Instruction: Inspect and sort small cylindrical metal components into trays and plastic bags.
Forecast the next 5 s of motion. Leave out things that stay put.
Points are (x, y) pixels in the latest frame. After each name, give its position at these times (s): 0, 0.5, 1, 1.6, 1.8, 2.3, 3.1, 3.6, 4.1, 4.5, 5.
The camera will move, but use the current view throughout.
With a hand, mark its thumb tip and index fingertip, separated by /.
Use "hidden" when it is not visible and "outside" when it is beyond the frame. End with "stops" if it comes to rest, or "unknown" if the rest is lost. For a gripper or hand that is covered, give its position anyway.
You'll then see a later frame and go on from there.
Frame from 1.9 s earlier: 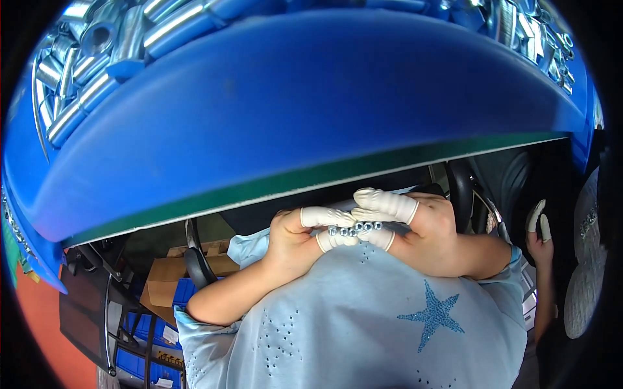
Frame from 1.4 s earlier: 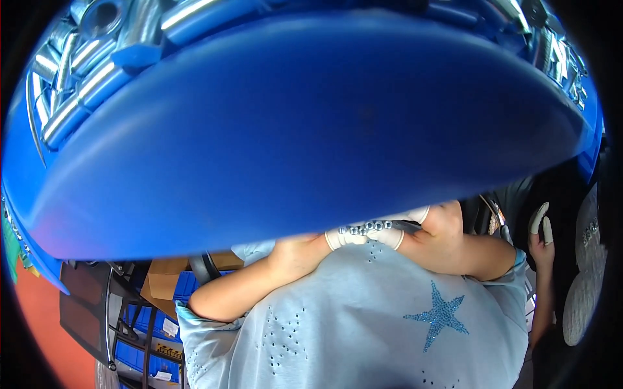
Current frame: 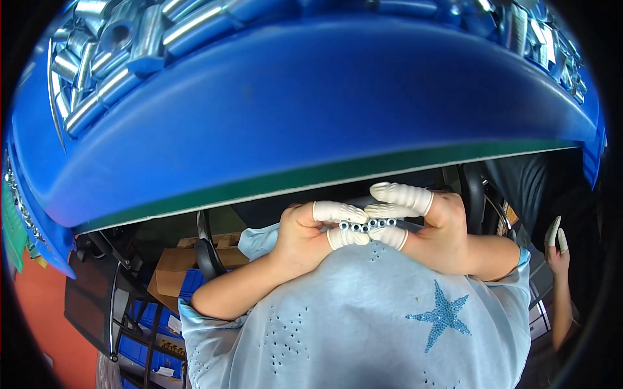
small metal cylinder: (345, 226) (345, 232) (343, 232) (345, 224) (354, 208) (367, 232) (405, 306) (179, 316) (205, 293) (224, 276) (268, 265)
bunch of small metal cylinders: (375, 225) (375, 229) (374, 230) (380, 217) (381, 205) (517, 143) hidden hidden hidden hidden hidden
left hand: (360, 240)/(361, 217) (361, 244)/(359, 223) (361, 246)/(357, 223) (366, 231)/(364, 214) (373, 214)/(378, 199) (400, 215)/(419, 205) (407, 305)/(425, 303) (211, 316)/(170, 317) unknown
right hand: (375, 234)/(377, 190) (377, 236)/(380, 198) (375, 238)/(378, 199) (378, 234)/(369, 201) (398, 190)/(371, 178) (399, 137)/(369, 156) unknown

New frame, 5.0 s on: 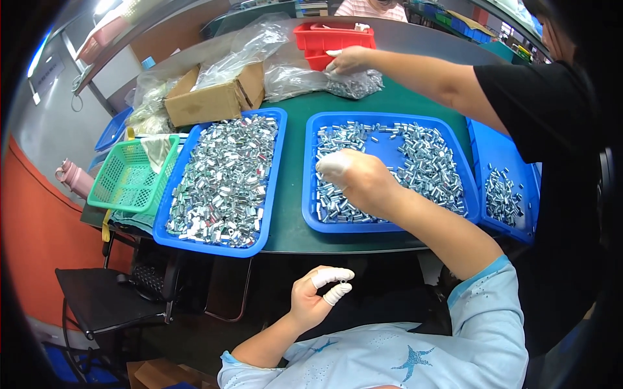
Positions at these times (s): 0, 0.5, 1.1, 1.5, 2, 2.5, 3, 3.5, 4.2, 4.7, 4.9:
large rounded blue tray of metal cylinders: (391, 170) (391, 170) (395, 176) (396, 179) (391, 185) (388, 185) stops
thin metal rod: hidden hidden hidden hidden hidden hidden (433, 249) (472, 243) (452, 258) (442, 265) (442, 267)
small metal cylinder: (344, 281) hidden hidden hidden hidden hidden hidden (398, 268) (395, 283) (389, 290) (391, 300)
left hand: (348, 288)/(347, 278) (380, 295)/(383, 282) (337, 221)/(335, 213) (334, 232)/(330, 230) (329, 227)/(323, 221) (319, 210)/(315, 205) (414, 286)/(414, 275) (399, 273)/(398, 262) (392, 286)/(391, 275) (390, 296)/(386, 287) (388, 302)/(387, 293)
right hand: (336, 178)/(328, 176) (403, 276)/(396, 270) (426, 235)/(434, 221) (430, 243)/(435, 229) (433, 243)/(434, 232) (427, 238)/(430, 228) (428, 239)/(428, 223) (441, 250)/(440, 237) (407, 280)/(412, 273) (400, 284)/(406, 280) (399, 287)/(403, 281)

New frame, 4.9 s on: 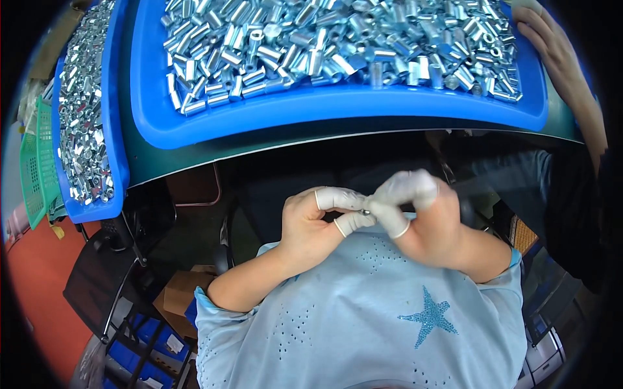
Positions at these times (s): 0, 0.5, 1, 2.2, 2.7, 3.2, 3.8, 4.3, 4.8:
thin metal rod: (462, 190) (459, 214) hidden (453, 209) (443, 229) (410, 235) (447, 216) (452, 222) (450, 225)
small metal cylinder: (366, 212) (350, 199) (363, 203) (350, 195) (355, 199) (361, 197) (357, 199) (355, 201) (362, 196)
left hand: (362, 214)/(359, 200) (355, 207)/(348, 190) (361, 212)/(357, 195) (355, 201)/(347, 186) (359, 206)/(350, 190) stops
right hand: (377, 205)/(385, 199) (389, 221)/(407, 204) (373, 222)/(378, 207) (385, 208)/(404, 196) (375, 216)/(386, 207) (366, 206)/(377, 201) (383, 207)/(393, 198) (383, 222)/(402, 209) (369, 205)/(379, 202)

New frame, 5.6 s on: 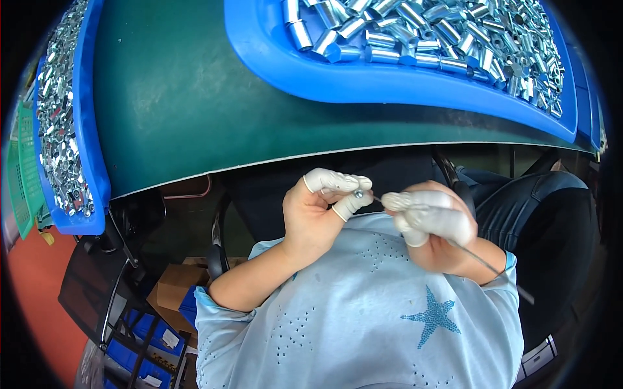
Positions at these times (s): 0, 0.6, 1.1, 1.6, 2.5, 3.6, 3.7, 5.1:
thin metal rod: (458, 245) (470, 236) (420, 225) (398, 246) (399, 247) hidden hidden (455, 235)
small metal cylinder: (358, 194) (359, 199) (312, 180) (320, 185) (345, 187) hidden hidden (359, 192)
left hand: (364, 200)/(353, 188) (363, 205)/(352, 190) (320, 185)/(305, 174) (326, 191)/(310, 179) (339, 191)/(331, 179) (320, 153)/(317, 144) (321, 155)/(319, 147) (363, 200)/(354, 181)
right hand: (388, 218)/(406, 208) (398, 231)/(413, 218) (416, 260)/(414, 242) (415, 295)/(404, 267) (364, 218)/(360, 211) (330, 187)/(333, 180) (332, 183)/(334, 176) (400, 212)/(408, 209)

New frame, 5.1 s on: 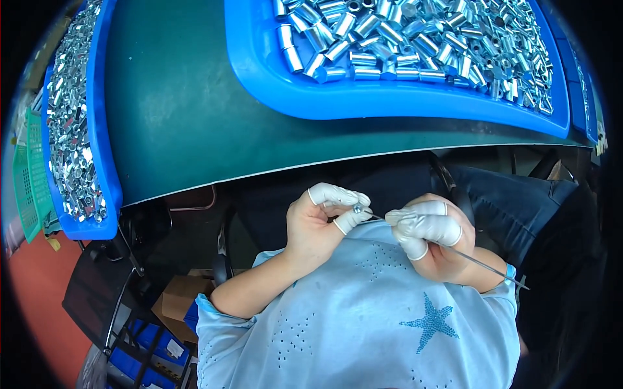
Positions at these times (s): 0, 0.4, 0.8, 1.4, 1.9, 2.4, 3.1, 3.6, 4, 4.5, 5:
thin metal rod: (450, 248) (450, 243) (451, 239) (451, 232) (444, 247) (443, 196) (477, 239) (465, 242) (440, 270) (421, 270) (435, 254)
small metal cylinder: (357, 209) (364, 207) (366, 207) (349, 202) (355, 208) (362, 212) (324, 220) (270, 231) (320, 223) (326, 224) (340, 219)
left hand: (361, 217)/(351, 199) (361, 214)/(353, 202) (364, 213)/(355, 203) (357, 209)/(346, 196) (359, 214)/(350, 200) (356, 219)/(353, 210) (162, 68)/(145, 72) (252, 222)/(255, 204) (307, 215)/(323, 212) (313, 216)/(332, 213) (329, 215)/(340, 210)
right hand: (396, 228)/(402, 225) (376, 222)/(376, 224) (380, 217)/(383, 218) (396, 217)/(403, 214) (391, 228)/(397, 223) (385, 213)/(386, 207) (422, 233)/(432, 229) (408, 232)/(418, 230) (382, 249)/(393, 248) (358, 251)/(366, 246) (358, 237)/(350, 234)

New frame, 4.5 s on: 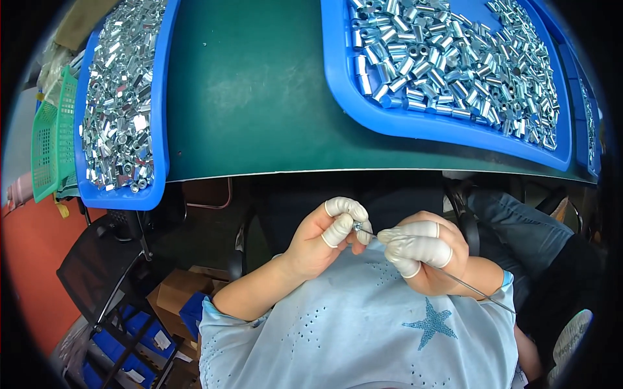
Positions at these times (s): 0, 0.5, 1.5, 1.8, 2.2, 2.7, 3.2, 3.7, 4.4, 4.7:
thin metal rod: (438, 269) (449, 259) (480, 260) (475, 270) (475, 268) (477, 265) (478, 262) (484, 256) (491, 235) (471, 221)
small metal cylinder: (356, 227) (368, 224) (360, 225) (365, 222) (377, 225) (379, 226) (364, 229) (359, 226) hidden hidden
left hand: (347, 218)/(363, 218) (359, 220)/(368, 217) (351, 216)/(363, 215) (354, 214)/(366, 212) (363, 217)/(374, 212) (372, 231)/(374, 218) (355, 222)/(358, 217) (340, 223)/(342, 211) (209, 25)/(200, 14) outside
right hand: (386, 250)/(395, 245) (384, 241)/(381, 234) (431, 254)/(446, 246) (428, 259)/(443, 256) (395, 247)/(397, 247) (401, 244)/(402, 250) (427, 248)/(441, 243) (439, 237)/(449, 238) (445, 223)/(457, 216) (433, 218)/(436, 210)

